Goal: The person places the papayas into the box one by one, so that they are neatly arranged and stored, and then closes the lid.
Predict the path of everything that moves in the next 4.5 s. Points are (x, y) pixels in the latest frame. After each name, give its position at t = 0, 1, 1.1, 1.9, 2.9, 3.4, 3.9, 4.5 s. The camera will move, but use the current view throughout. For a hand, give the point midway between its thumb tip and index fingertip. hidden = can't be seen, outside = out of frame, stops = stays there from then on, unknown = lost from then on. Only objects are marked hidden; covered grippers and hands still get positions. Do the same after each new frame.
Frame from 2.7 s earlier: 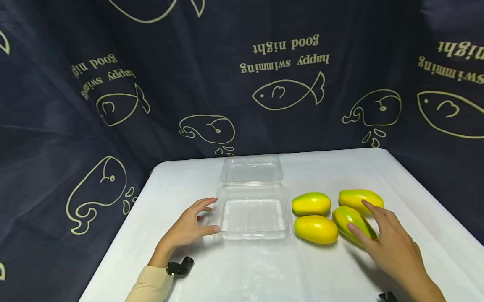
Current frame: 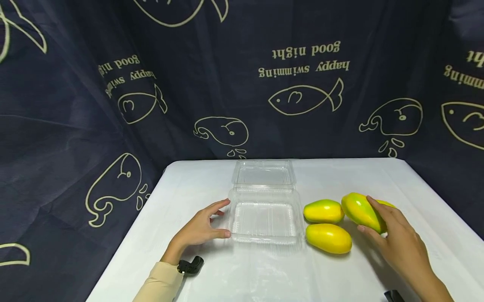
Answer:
green-yellow papaya: (363, 213) (311, 186) (306, 184) (265, 184) (254, 206) stops
right hand: (366, 213) (312, 187) (308, 185) (265, 185) (253, 207) (252, 206) (254, 204) (269, 197)

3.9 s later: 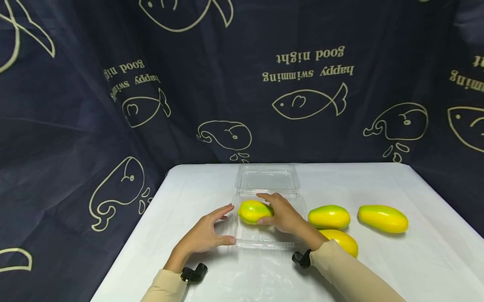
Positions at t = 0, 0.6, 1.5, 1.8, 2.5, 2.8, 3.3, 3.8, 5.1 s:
plump yellow papaya: (339, 243) (339, 243) (339, 243) (339, 243) (339, 243) (337, 240) (336, 239) (339, 239) (309, 212)
right hand: (258, 209) (273, 201) (316, 214) (328, 223) (339, 235) (336, 236) (335, 239) (339, 239) (312, 211)

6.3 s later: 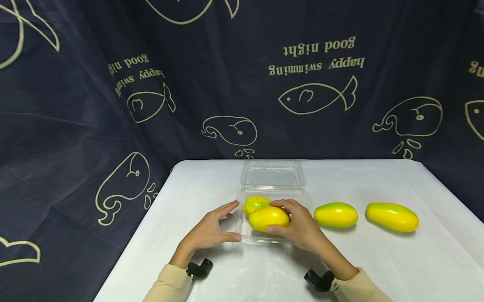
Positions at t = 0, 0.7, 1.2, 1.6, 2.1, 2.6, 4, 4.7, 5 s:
plump yellow papaya: (269, 219) (260, 225) stops
right hand: (269, 218) (260, 224) (260, 223) (260, 223) (270, 210) (298, 192) (327, 213) stops

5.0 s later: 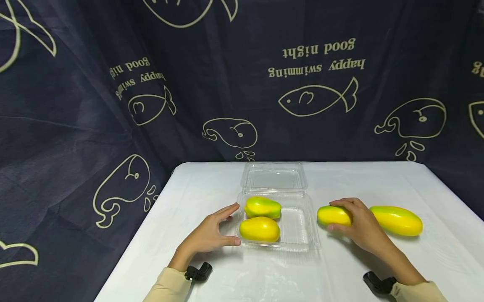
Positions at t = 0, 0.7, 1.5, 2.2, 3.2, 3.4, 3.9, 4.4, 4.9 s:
small yellow-green papaya: (336, 216) (332, 205) (307, 201) (289, 201) (285, 203) (286, 204) stops
right hand: (331, 217) (328, 204) (303, 201) (286, 201) (283, 204) (283, 205) (284, 206) stops

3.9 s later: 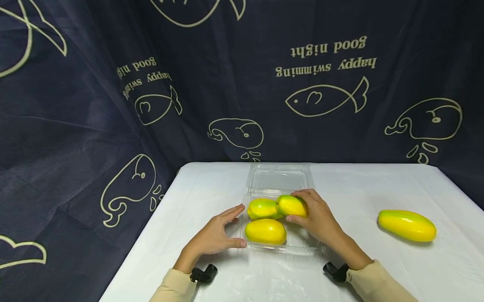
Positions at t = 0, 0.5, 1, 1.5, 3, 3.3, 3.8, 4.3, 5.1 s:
right hand: (290, 208) (293, 209) (292, 210) (297, 206) (371, 207) (387, 209) (401, 214) (405, 220) (402, 222)

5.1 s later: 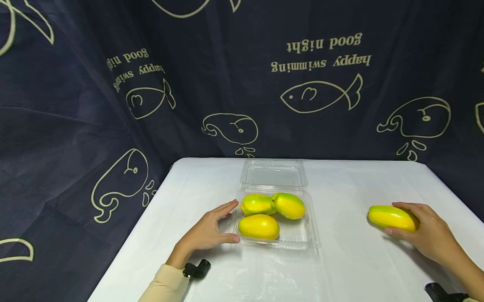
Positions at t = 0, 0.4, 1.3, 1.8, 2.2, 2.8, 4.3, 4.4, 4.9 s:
long yellow papaya: (393, 219) (392, 219) (376, 206) (356, 204) (338, 204) (308, 205) (291, 223) stops
right hand: (392, 217) (390, 216) (378, 204) (357, 201) (340, 201) (310, 202) (291, 223) stops

